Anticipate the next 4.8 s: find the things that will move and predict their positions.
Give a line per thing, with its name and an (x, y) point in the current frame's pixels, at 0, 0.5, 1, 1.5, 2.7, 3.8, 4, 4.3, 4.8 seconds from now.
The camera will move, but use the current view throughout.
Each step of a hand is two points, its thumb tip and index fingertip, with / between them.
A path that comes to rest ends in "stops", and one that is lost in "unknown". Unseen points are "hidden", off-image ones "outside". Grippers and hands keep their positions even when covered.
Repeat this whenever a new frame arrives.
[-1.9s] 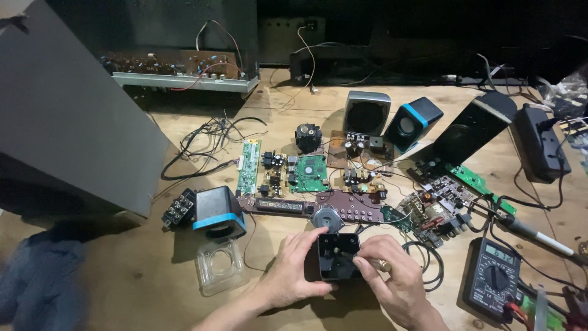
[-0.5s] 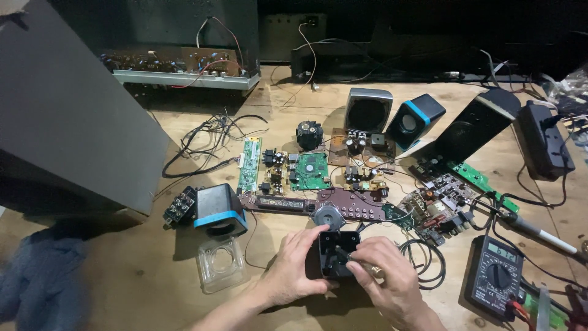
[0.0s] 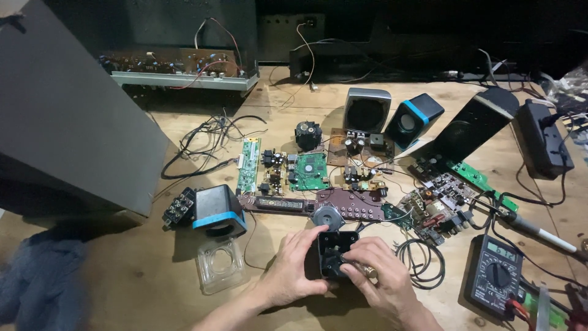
clear-handled screwdriver with brass cap: (356, 264) (366, 260) (368, 260) (369, 260) stops
right hand: (344, 268)/(346, 258) (357, 260)/(358, 256) (361, 259)/(361, 259) (363, 259)/(363, 261) (368, 257)/(364, 258) (365, 259)/(363, 258) (363, 259)/(361, 259) (369, 256)/(366, 257) (367, 256)/(365, 257)

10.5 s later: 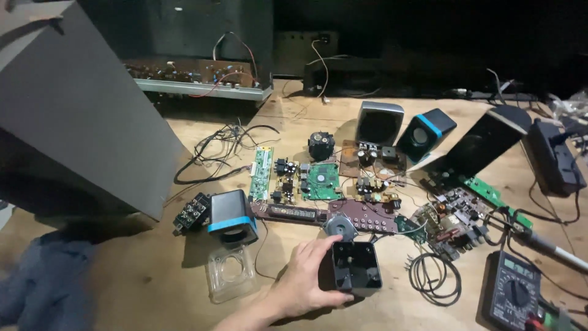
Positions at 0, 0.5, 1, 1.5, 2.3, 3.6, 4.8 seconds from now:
clear-handled screwdriver with brass cap: hidden (392, 294) (392, 281) (384, 274) (386, 276) (386, 276) (388, 271)

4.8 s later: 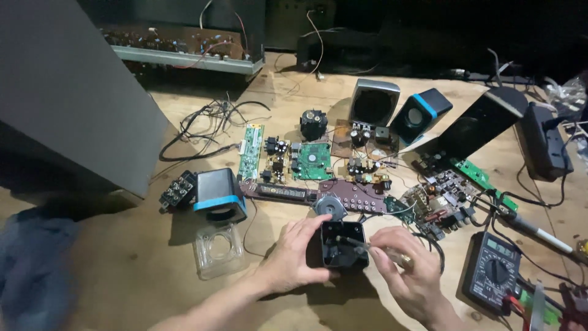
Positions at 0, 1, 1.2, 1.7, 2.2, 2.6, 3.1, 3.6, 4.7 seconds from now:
clear-handled screwdriver with brass cap: (377, 250) (377, 259) (370, 257) (372, 256) (370, 257) (366, 258) (395, 250) (395, 240) (416, 215)
left hand: (331, 275)/(331, 217) (329, 276)/(330, 218) (329, 277)/(331, 217) (329, 276)/(330, 217) (329, 277)/(331, 218) (328, 277)/(331, 218) (334, 269)/(327, 213) (329, 232)/(318, 224) (317, 208)/(320, 200)
right hand: (373, 251)/(371, 249) (369, 256)/(367, 257) (361, 257)/(362, 253) (365, 255)/(363, 253) (361, 258)/(361, 252) (356, 260)/(358, 252) (394, 251)/(389, 247) (397, 238)/(392, 237) (405, 208)/(396, 203)

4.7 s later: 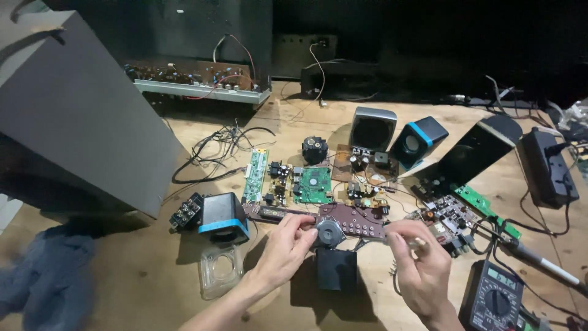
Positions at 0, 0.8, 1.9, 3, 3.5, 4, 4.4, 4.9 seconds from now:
black square speaker housing: (336, 269) (336, 269) (343, 276) (349, 277) stops
clear-handled screwdriver with brass cap: (404, 242) hidden hidden (386, 295) (383, 274) (382, 256) (379, 254) (387, 255)
small gray speaker driver: (329, 233) (329, 231) (344, 226) (346, 238) (342, 256) (344, 267) (346, 270) (350, 270)
left hand: (313, 231)/(316, 222) (322, 233)/(320, 227) (351, 298)/(329, 255) (336, 236)/(343, 218) (344, 251)/(346, 241) (343, 261)/(348, 251) (346, 263)/(351, 256) (344, 258)/(348, 239)
right hand: (393, 235)/(386, 229) (334, 233)/(341, 227) (346, 226)/(357, 225) (349, 242)/(358, 238) (351, 255)/(353, 249) (363, 254)/(363, 251) (362, 253)/(360, 252) (369, 250)/(364, 250)

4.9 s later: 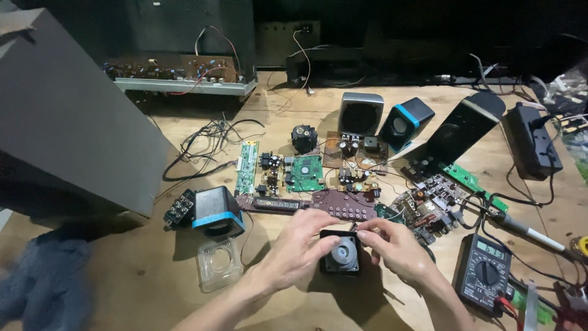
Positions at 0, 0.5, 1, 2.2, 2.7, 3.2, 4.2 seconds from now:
black square speaker housing: (340, 253) (339, 251) (332, 249) (328, 236) (331, 235) (330, 236) (326, 238)
clear-handled screwdriver with brass cap: (378, 235) (377, 248) (369, 243) (365, 230) stops
small gray speaker driver: (343, 253) (341, 253) (332, 249) (331, 244) stops
left hand: (336, 241)/(339, 223) (335, 289)/(326, 234) (325, 274)/(318, 231) (316, 257)/(316, 225) stops
right hand: (360, 233)/(356, 233) (361, 252)/(362, 242) (352, 243)/(352, 236) (351, 236)/(342, 229) (351, 235)/(344, 230) stops

